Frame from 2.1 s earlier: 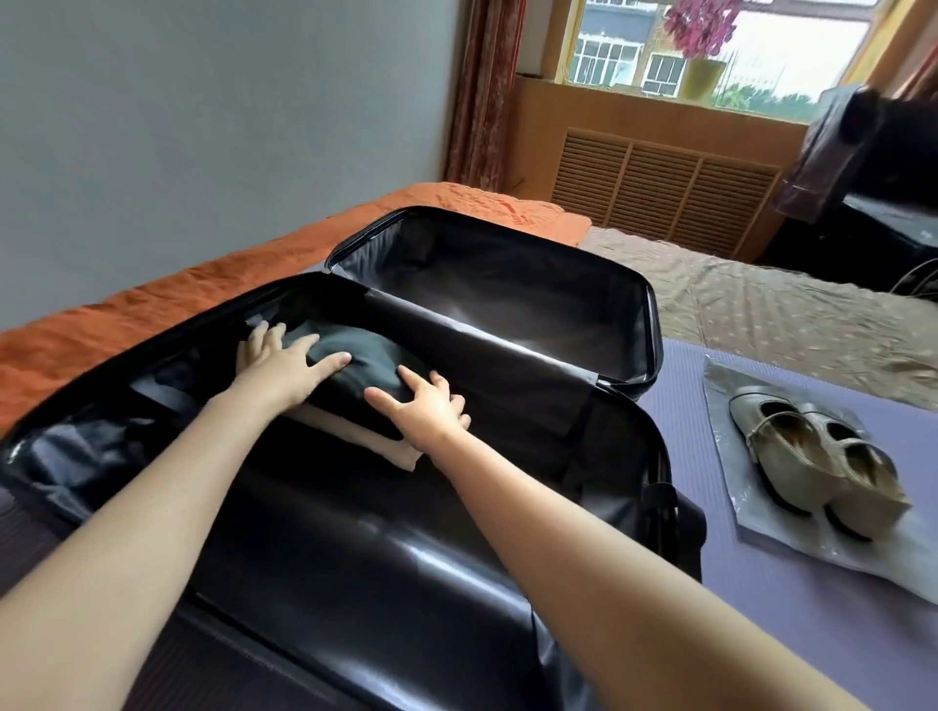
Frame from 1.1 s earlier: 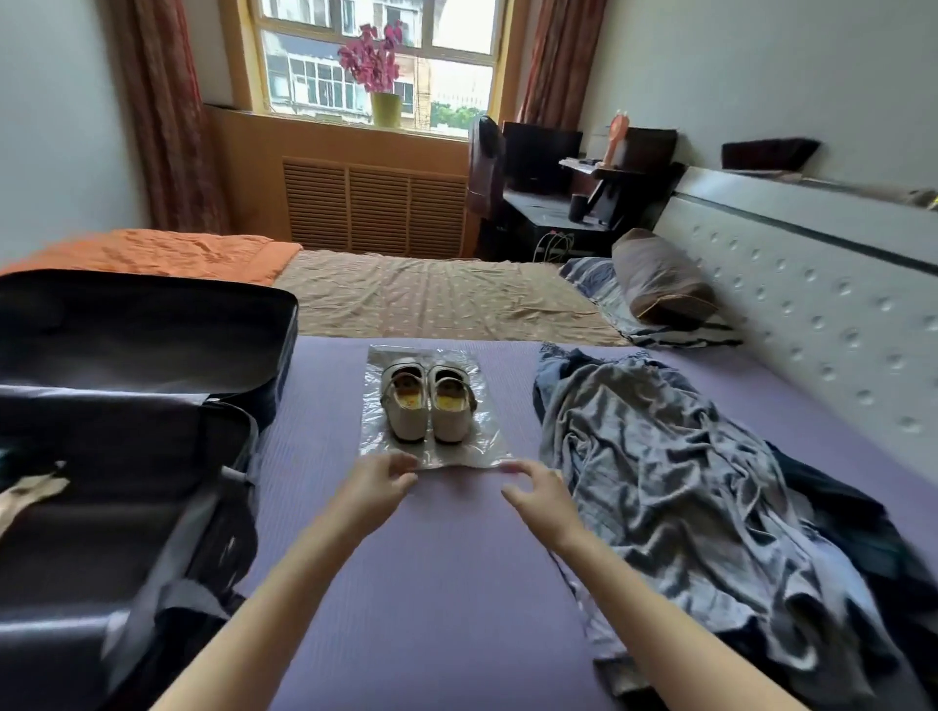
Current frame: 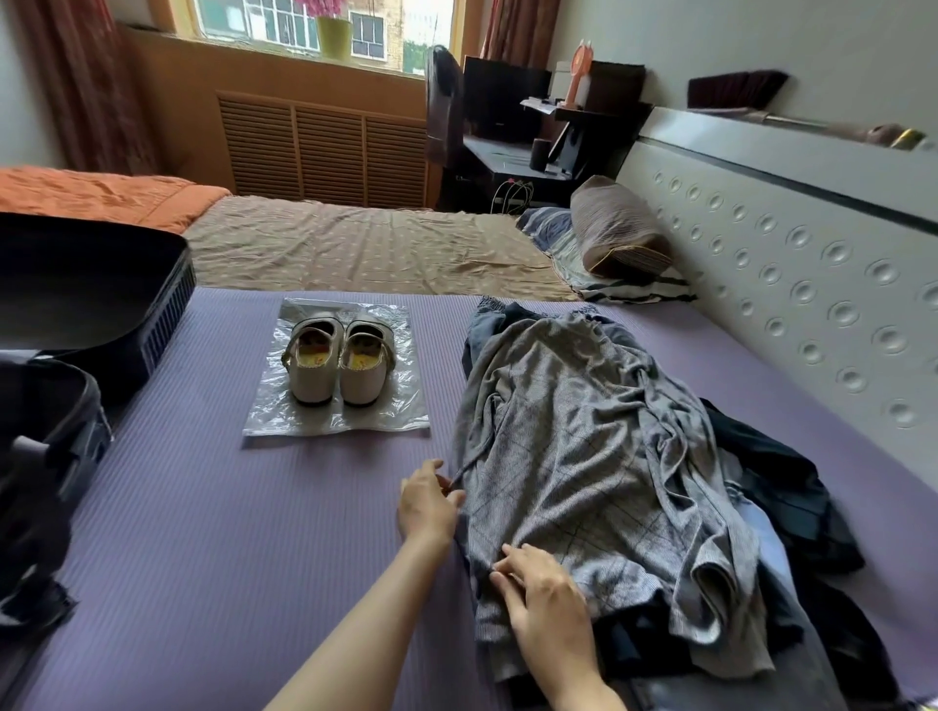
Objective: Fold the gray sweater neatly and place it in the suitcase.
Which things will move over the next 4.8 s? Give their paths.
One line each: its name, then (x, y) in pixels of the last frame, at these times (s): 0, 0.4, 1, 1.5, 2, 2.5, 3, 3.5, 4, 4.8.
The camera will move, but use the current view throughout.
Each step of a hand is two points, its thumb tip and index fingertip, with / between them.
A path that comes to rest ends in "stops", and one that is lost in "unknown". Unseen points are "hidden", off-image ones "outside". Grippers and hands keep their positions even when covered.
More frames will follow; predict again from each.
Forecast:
gray checked sweater: (594, 462) (584, 479) (505, 529) (487, 528) (488, 529) (421, 597) (422, 590) (437, 562) (411, 555) (363, 537)
left hand: (460, 488)/(440, 464) (386, 473)/(395, 465) (152, 512)/(173, 499) (295, 549)/(295, 540) (299, 598)/(294, 595) outside (231, 531)/(225, 510) (275, 486)/(262, 487) (187, 462)/(179, 471) (181, 494)/(182, 466)
right hand: (482, 594)/(490, 581) (471, 559)/(470, 565) (299, 676)/(308, 671) (401, 569)/(415, 538) (407, 603)/(425, 552) outside/(314, 636) (357, 509)/(354, 494) (381, 446)/(379, 427) (340, 409)/(338, 412) (260, 426)/(245, 406)

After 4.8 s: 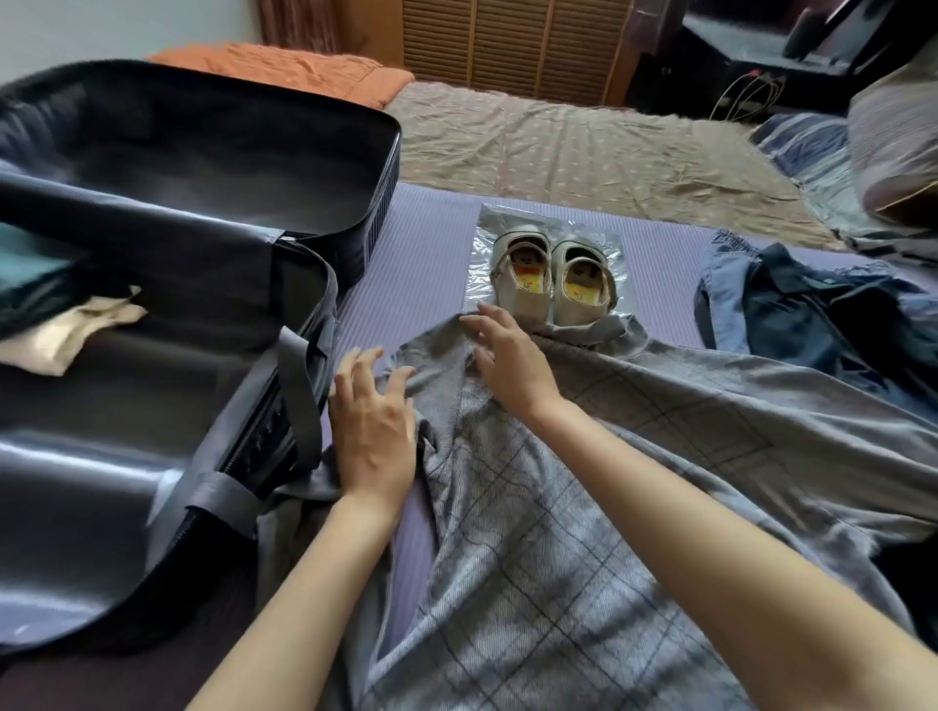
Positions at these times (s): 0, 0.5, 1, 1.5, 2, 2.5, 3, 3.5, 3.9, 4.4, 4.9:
gray checked sweater: (594, 513) (611, 526) (612, 543) (607, 562) (606, 593) (609, 590) (600, 584) (595, 584) (589, 578) (588, 581) (595, 589)
left hand: (403, 411)/(406, 382) (444, 510)/(436, 470) (365, 507)/(383, 474) (400, 599)/(387, 537) (390, 662)/(385, 579) outside outside/(291, 699) outside outside outside outside
right hand: (478, 352)/(463, 326) (515, 620)/(511, 564) (522, 701)/(515, 620) outside/(534, 631) outside/(566, 680) outside outside/(526, 708) outside/(515, 710) outside outside outside

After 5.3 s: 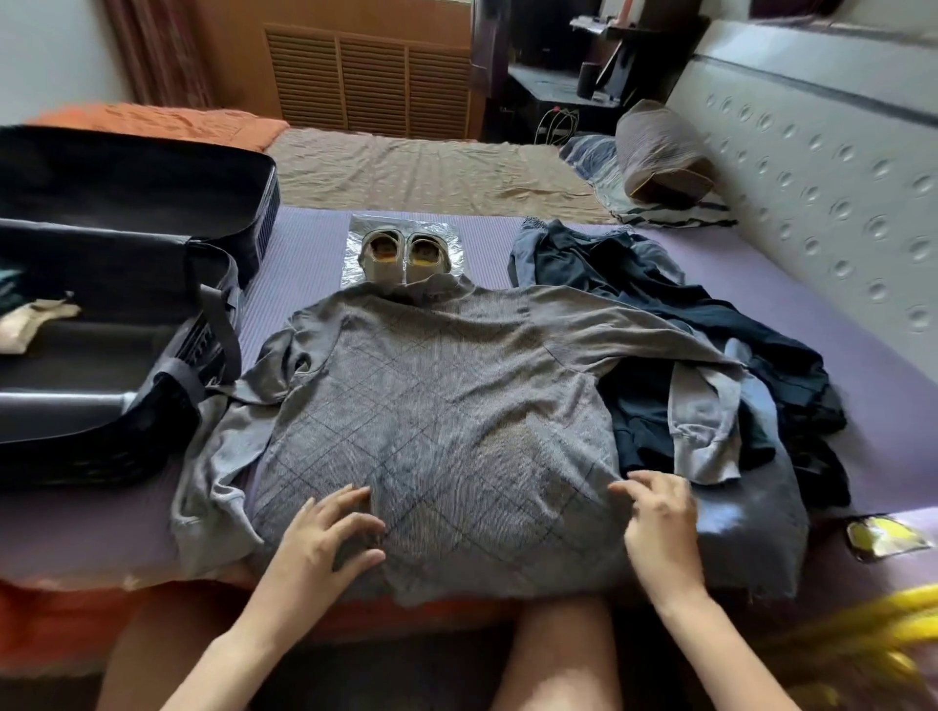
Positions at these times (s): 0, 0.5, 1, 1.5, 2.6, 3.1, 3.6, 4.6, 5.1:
gray checked sweater: (432, 410) (434, 410) (430, 413) (430, 413) (429, 390) (411, 369) (412, 379) (423, 394) (423, 394)
left hand: (382, 544)/(382, 526) (322, 570)/(307, 483) (274, 505)/(280, 476) (287, 484)/(293, 453) (306, 319)/(293, 313) (258, 301)/(263, 291) (305, 298)/(303, 284) (341, 279)/(322, 265) (378, 336)/(350, 312)
right hand: (639, 521)/(612, 493) (488, 534)/(516, 450) (410, 510)/(431, 440) (411, 493)/(429, 430) (389, 295)/(379, 270) (389, 235)/(372, 233) (404, 234)/(392, 221) (485, 281)/(496, 265) (454, 338)/(469, 316)

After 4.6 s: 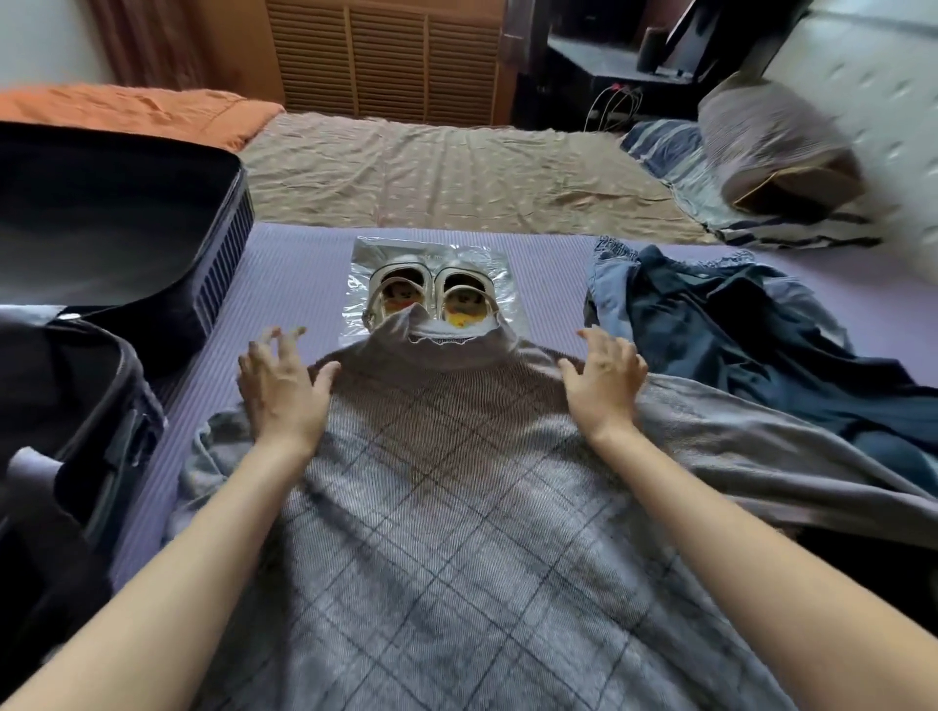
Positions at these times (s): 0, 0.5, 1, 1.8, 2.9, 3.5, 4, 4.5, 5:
gray checked sweater: (462, 535) (462, 535) (462, 535) (479, 560) (472, 592) (461, 651) (467, 638) (474, 580) (474, 555)
left hand: (332, 362)/(303, 337) (392, 486)/(345, 425) (379, 579)/(342, 512) (248, 607)/(197, 622) outside outside outside (234, 659)/(255, 584) (280, 478)/(285, 450)
right hand: (562, 358)/(578, 331) (522, 480)/(539, 422) (523, 580)/(535, 489) outside/(411, 635) outside/(297, 695) outside outside (570, 539)/(578, 535) (597, 484)/(584, 472)

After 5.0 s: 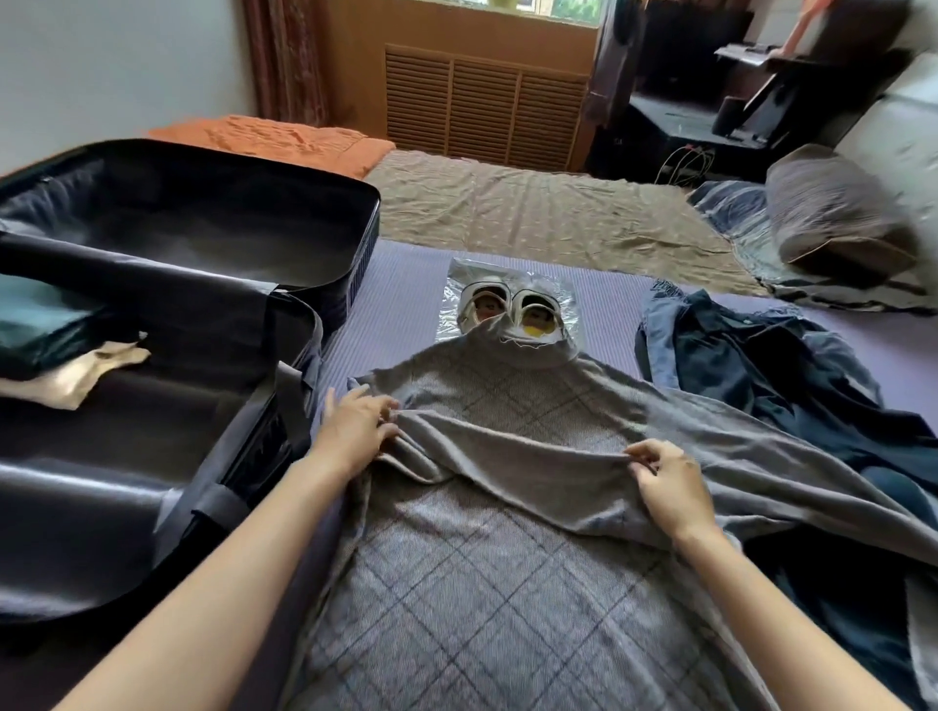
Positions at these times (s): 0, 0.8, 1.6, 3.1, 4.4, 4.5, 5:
gray checked sweater: (520, 520) (515, 500) (517, 506) (515, 515) (503, 504) stops
left hand: (397, 421)/(400, 404) (409, 360)/(398, 368) (415, 364)/(397, 358) (371, 444)/(362, 408) (369, 463)/(342, 448) (369, 463)/(344, 447) (389, 448)/(369, 427)
right hand: (631, 464)/(621, 454) (583, 490)/(588, 446) (613, 394)/(622, 392) (420, 390)/(421, 381) (334, 363)/(363, 380) (354, 343)/(367, 362) (393, 347)/(393, 337)

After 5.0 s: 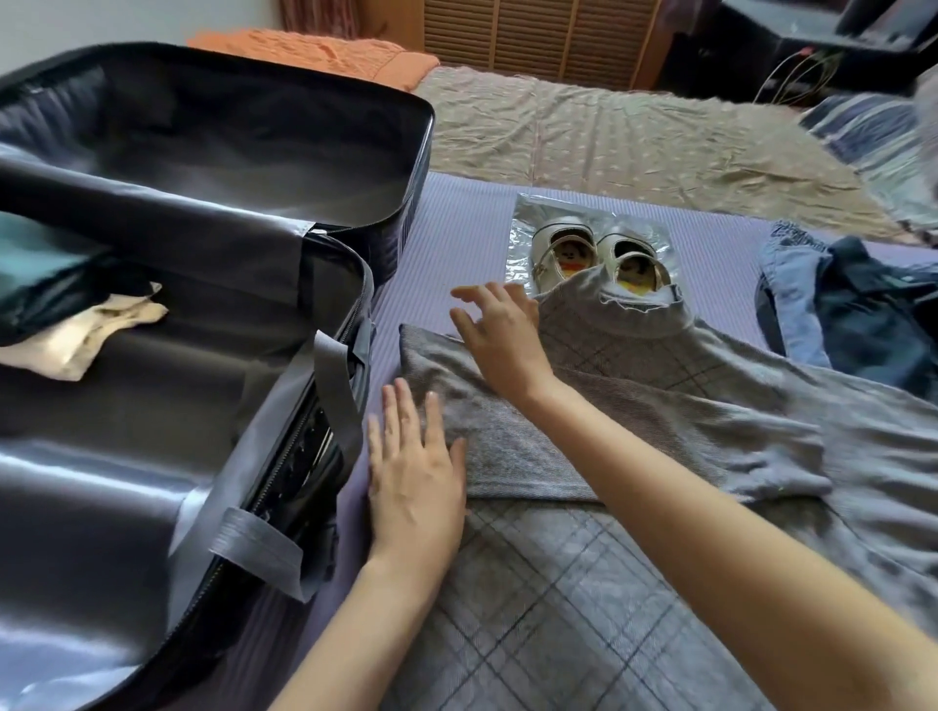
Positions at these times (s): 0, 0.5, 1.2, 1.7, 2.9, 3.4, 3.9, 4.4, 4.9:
gray checked sweater: (601, 513) (610, 516) (612, 514) (613, 514) (667, 525) (734, 572) (707, 566) (809, 623) (831, 639)
left hand: (459, 439)/(429, 408) (489, 400)/(439, 348) (525, 414)/(488, 355) (557, 442)/(518, 371) outside outside outside outside outside
right hand: (461, 308)/(459, 294) (687, 457)/(678, 398) (755, 416)/(750, 396) (681, 460)/(695, 406) outside outside outside outside outside

